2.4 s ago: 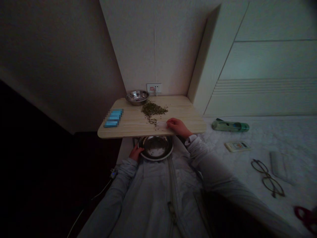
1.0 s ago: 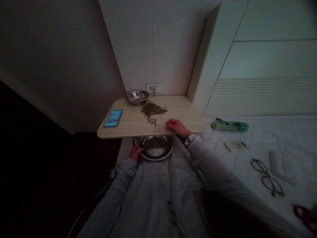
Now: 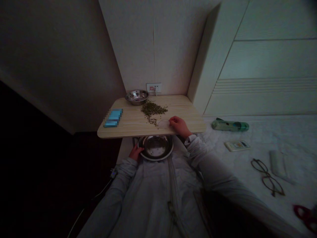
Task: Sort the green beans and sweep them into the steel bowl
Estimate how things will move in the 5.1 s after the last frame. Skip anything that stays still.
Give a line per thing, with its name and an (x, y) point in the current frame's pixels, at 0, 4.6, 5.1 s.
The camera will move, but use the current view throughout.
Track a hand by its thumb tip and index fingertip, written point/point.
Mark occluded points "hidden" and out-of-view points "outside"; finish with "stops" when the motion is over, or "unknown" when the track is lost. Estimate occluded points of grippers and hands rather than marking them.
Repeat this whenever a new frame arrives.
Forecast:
wide steel bowl: (156, 147) (129, 122) (129, 122)

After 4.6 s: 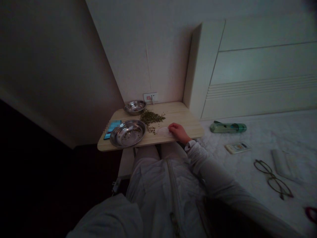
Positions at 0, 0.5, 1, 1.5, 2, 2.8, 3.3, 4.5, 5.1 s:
wide steel bowl: (128, 134) (128, 134) (128, 134) (128, 134) (128, 139) (124, 163) (155, 156) (164, 152) (157, 154)
right hand: (169, 129)/(169, 130) (169, 128)/(169, 130) (169, 127)/(169, 128) (170, 127)/(169, 128) (169, 127)/(169, 128) (170, 126)/(169, 128) (170, 126)/(169, 126) (169, 126)/(166, 124) (168, 127)/(165, 125)

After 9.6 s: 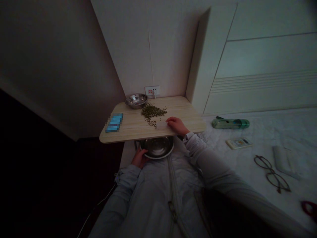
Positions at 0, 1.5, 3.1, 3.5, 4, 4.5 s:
small clear plastic scraper: (162, 124) (177, 124) (186, 122) (179, 127) (178, 121) (162, 119)
right hand: (169, 123)/(166, 123) (180, 130)/(177, 120) (158, 139)/(148, 127) (182, 137)/(180, 131) (185, 121)/(184, 120) (168, 118)/(168, 117)

